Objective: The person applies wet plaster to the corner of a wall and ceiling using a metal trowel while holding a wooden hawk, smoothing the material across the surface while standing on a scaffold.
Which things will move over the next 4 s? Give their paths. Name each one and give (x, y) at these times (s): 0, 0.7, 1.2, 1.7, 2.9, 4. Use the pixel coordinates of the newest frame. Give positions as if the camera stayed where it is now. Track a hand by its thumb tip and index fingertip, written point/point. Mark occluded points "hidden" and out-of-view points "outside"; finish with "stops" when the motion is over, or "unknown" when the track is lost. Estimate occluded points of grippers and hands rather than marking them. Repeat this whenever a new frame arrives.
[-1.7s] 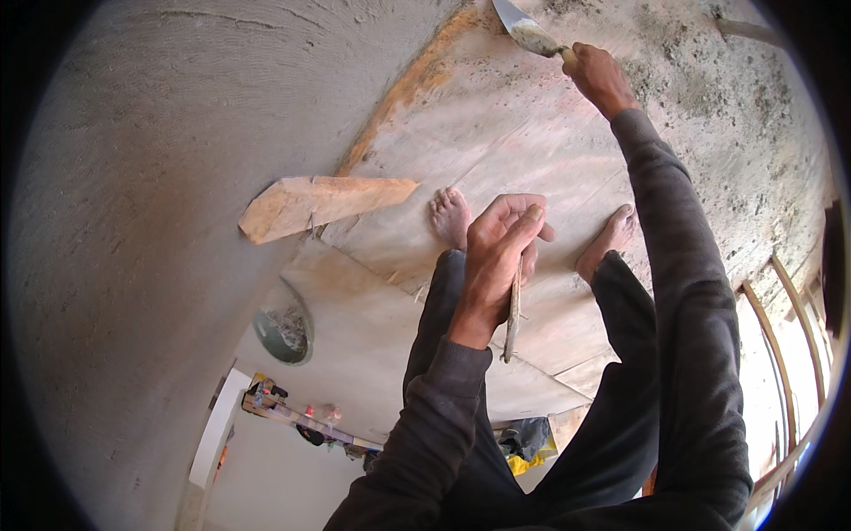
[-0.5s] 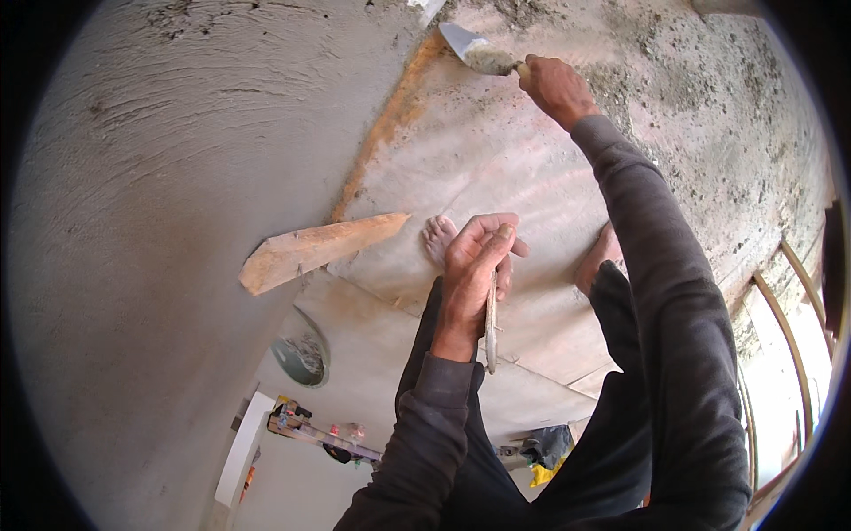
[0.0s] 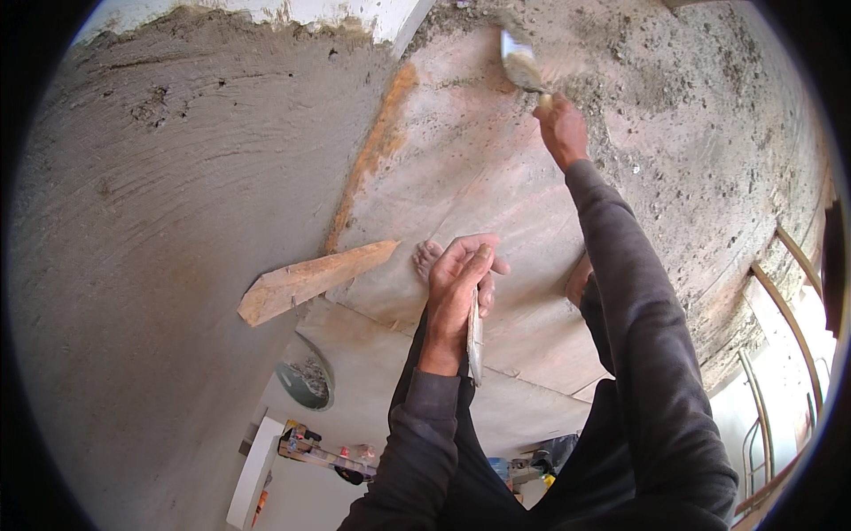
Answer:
metal trowel with wooden handle: (524, 73) (496, 40) (507, 37) (465, 75) (566, 111) (635, 167)
right hand: (533, 109)/(543, 108) (523, 58)/(526, 62) (532, 57)/(540, 65) (507, 94)/(513, 90) (578, 158)/(587, 158) (628, 205)/(635, 208)

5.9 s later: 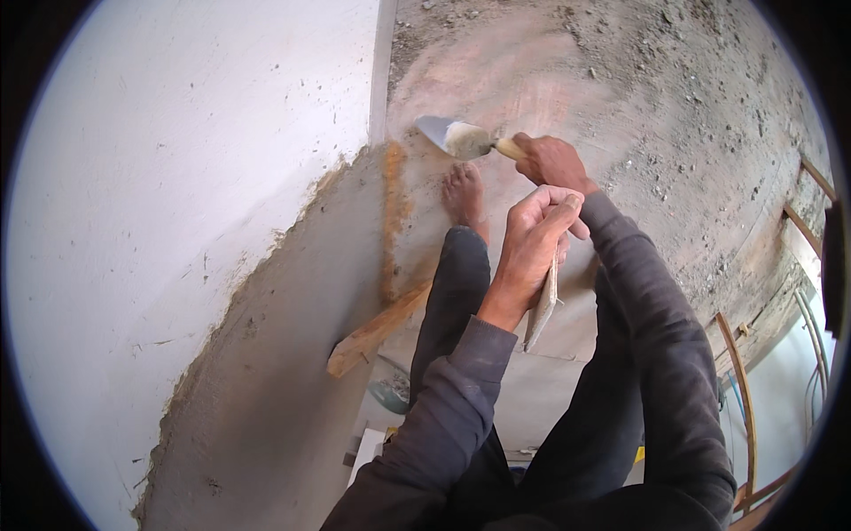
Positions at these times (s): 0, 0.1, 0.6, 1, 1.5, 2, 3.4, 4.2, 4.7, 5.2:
metal trowel with wooden handle: (467, 141) (443, 141) (452, 89) (411, 120) (475, 76) (403, 70) (465, 26) (612, 70) (569, 103) (496, 63)
small flat wooden board (hawk): (543, 303) (534, 300) (509, 275) (496, 258) (483, 258) (477, 249) (505, 235) (511, 244) (523, 251) (525, 239)
left hand: (574, 199)/(581, 204) (561, 192)/(569, 196) (500, 165)/(516, 169) (459, 159)/(486, 159) (446, 160)/(477, 160) (435, 153)/(465, 153) (475, 129)/(502, 133) (486, 133)/(512, 140) (502, 142)/(527, 149) (508, 127)/(530, 136)
right hand: (525, 158)/(526, 146) (491, 142)/(490, 134) (502, 115)/(509, 110) (451, 162)/(447, 160) (480, 122)/(480, 132) (421, 112)/(422, 119) (490, 70)/(509, 67) (601, 117)/(609, 122) (589, 159)/(600, 157) (538, 116)/(548, 104)

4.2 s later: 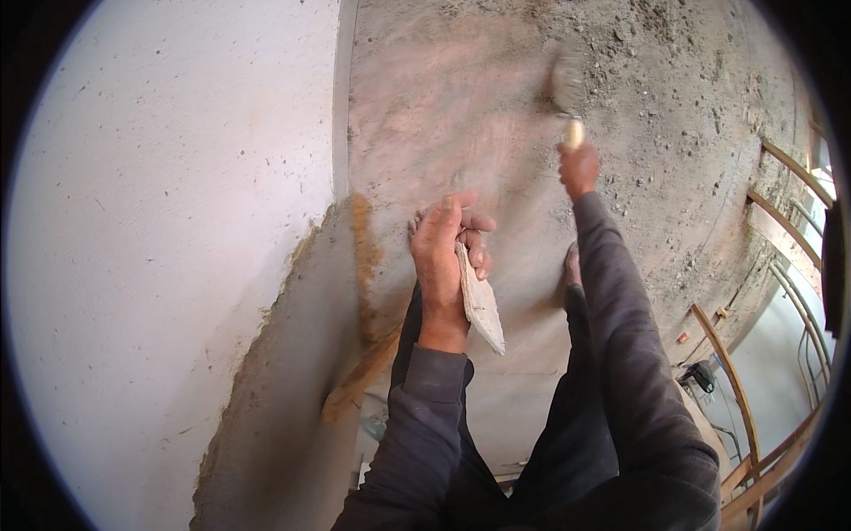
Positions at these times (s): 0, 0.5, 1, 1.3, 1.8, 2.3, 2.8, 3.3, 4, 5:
metal trowel with wooden handle: (566, 97) (526, 135) (453, 106) (595, 75) (388, 62) (527, 56) (397, 18) (564, 77) (636, 118) (521, 158)
small flat wooden board (hawk): (480, 299) (492, 302) (493, 292) (491, 286) (486, 283) (484, 279) (486, 276) (480, 281) (498, 283) (511, 309)
left hand: (448, 198)/(473, 198) (463, 204)/(488, 204) (468, 189)/(490, 191) (463, 181)/(485, 181) (458, 181)/(484, 181) (454, 175)/(480, 177) (458, 170)/(483, 171) (450, 178)/(478, 178) (475, 177)/(499, 181) (500, 213)/(519, 216)
right hand: (558, 145)/(567, 148) (549, 189)/(560, 185) (496, 154)/(506, 141) (583, 113)/(588, 125) (415, 110)/(430, 112) (520, 91)/(524, 106) (423, 57)/(438, 55) (541, 102)/(542, 112) (626, 140)/(622, 149) (547, 206)/(559, 196)

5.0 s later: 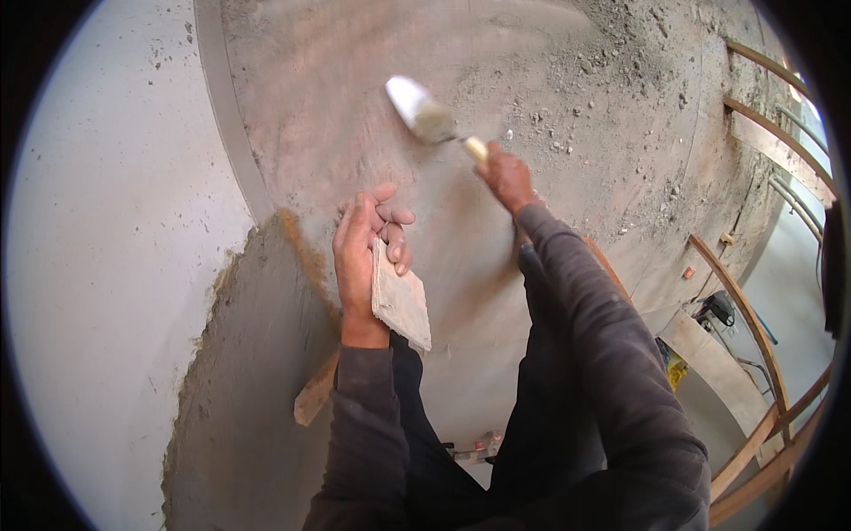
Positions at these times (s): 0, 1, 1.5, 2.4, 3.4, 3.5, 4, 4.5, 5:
metal trowel with wooden handle: (433, 123) (569, 124) (530, 158) (550, 144) (505, 221) (486, 230) (457, 257) (540, 219) (647, 239)
small flat wooden board (hawk): (400, 297) (408, 310) (412, 309) (413, 306) (437, 338) (447, 348) (456, 358) (515, 273) (611, 276)
left hand: (357, 202)/(392, 196) (372, 210)/(403, 205) (377, 212)/(409, 206) (376, 206)/(408, 201) (400, 258)/(418, 243) (412, 267)/(421, 248) (439, 295)/(441, 268) (360, 374)/(355, 348) (324, 389)/(326, 380)
right hand: (475, 166)/(488, 151) (567, 169)/(575, 169) (557, 202)/(565, 195) (556, 196)/(566, 197) (498, 282)/(490, 265) (483, 293)/(472, 274) (463, 330)/(447, 299) (523, 286)/(516, 259) (625, 269)/(606, 252)

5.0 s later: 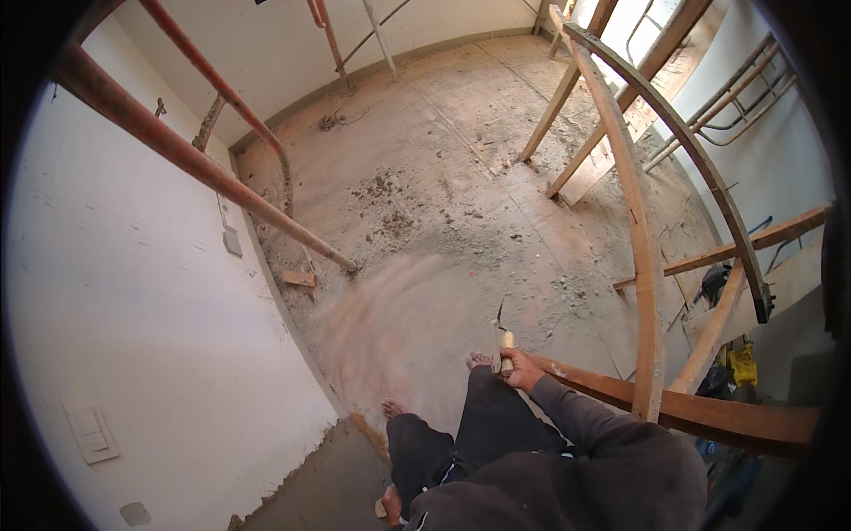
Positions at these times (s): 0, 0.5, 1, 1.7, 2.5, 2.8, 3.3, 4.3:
metal trowel with wooden handle: (503, 328) (534, 338) (494, 332) (480, 282) (697, 225) (694, 226) (685, 238) (688, 235)
small flat wooden board (hawk): (500, 356) (520, 346) (467, 371) (388, 366) (332, 418) (331, 424) (330, 416) (327, 386)
left hand: (392, 484)/(394, 483) (384, 438)/(384, 438) (349, 404)/(350, 400) (370, 367)/(375, 360) (327, 420)/(328, 420) (325, 429)/(326, 427) (427, 414)/(432, 415) (388, 348)/(404, 361)
right hand: (498, 347)/(491, 349) (523, 360)/(516, 362) (473, 383)/(478, 373) (488, 371)/(500, 354) (656, 271)/(662, 276) (652, 271)/(657, 277) (648, 271)/(655, 277) (651, 265)/(656, 269)

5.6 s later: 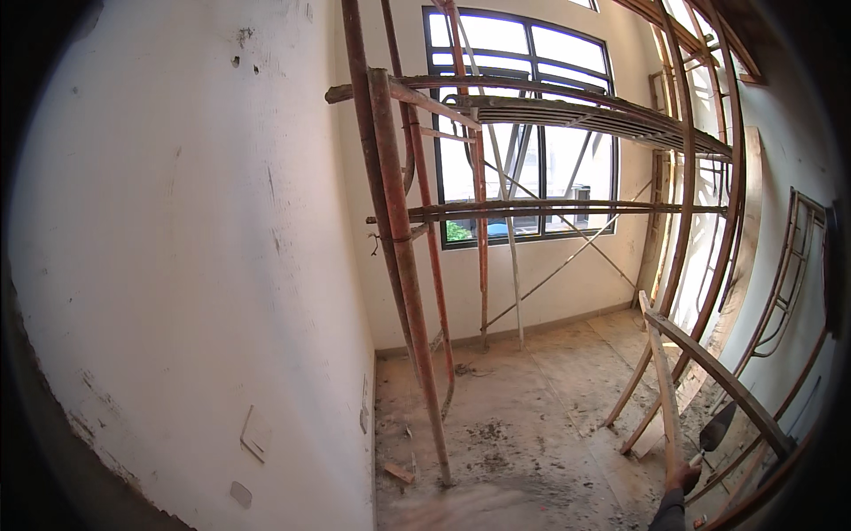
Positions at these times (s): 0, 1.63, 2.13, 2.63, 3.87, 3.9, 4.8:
metal trowel with wooden handle: (711, 435) (729, 434) hidden hidden (572, 482) (556, 489) (428, 478)
small flat wooden board (hawk): hidden outside outside outside (411, 510) (408, 511) outside
left hand: (419, 500)/(448, 505) outside outside outside (406, 492)/(409, 494) (405, 491)/(409, 493) (437, 528)/outside

